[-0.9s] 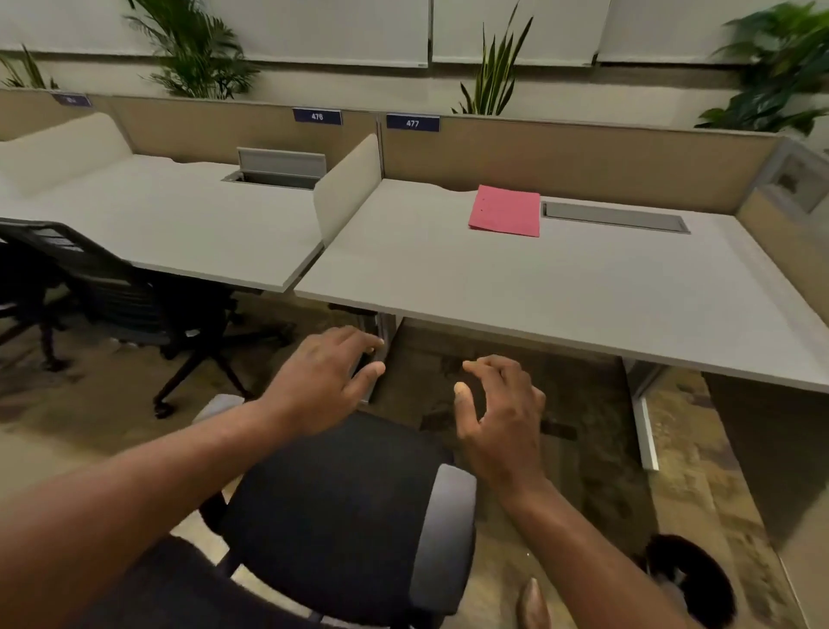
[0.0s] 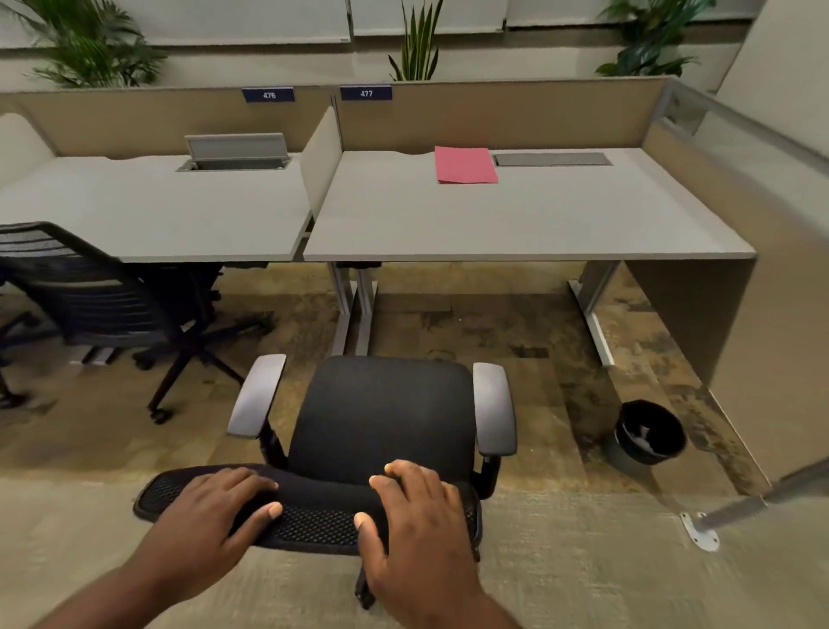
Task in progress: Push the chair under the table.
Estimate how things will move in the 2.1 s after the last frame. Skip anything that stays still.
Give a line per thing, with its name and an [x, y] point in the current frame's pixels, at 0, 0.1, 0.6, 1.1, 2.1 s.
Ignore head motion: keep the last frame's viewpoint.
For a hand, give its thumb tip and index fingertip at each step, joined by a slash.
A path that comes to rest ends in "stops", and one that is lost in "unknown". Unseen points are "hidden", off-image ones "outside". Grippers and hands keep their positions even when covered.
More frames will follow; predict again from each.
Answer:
black office chair with grey armrests: [376, 447] [368, 455] [343, 454] [354, 379] [464, 275]
left hand: [277, 504]/[282, 493] [275, 505]/[283, 498] [295, 477]/[296, 486] [332, 396]/[338, 402] [458, 257]/[447, 276]
right hand: [358, 526]/[371, 491] [350, 537]/[368, 505] [385, 489]/[395, 498] [416, 411]/[418, 419] [513, 269]/[516, 274]

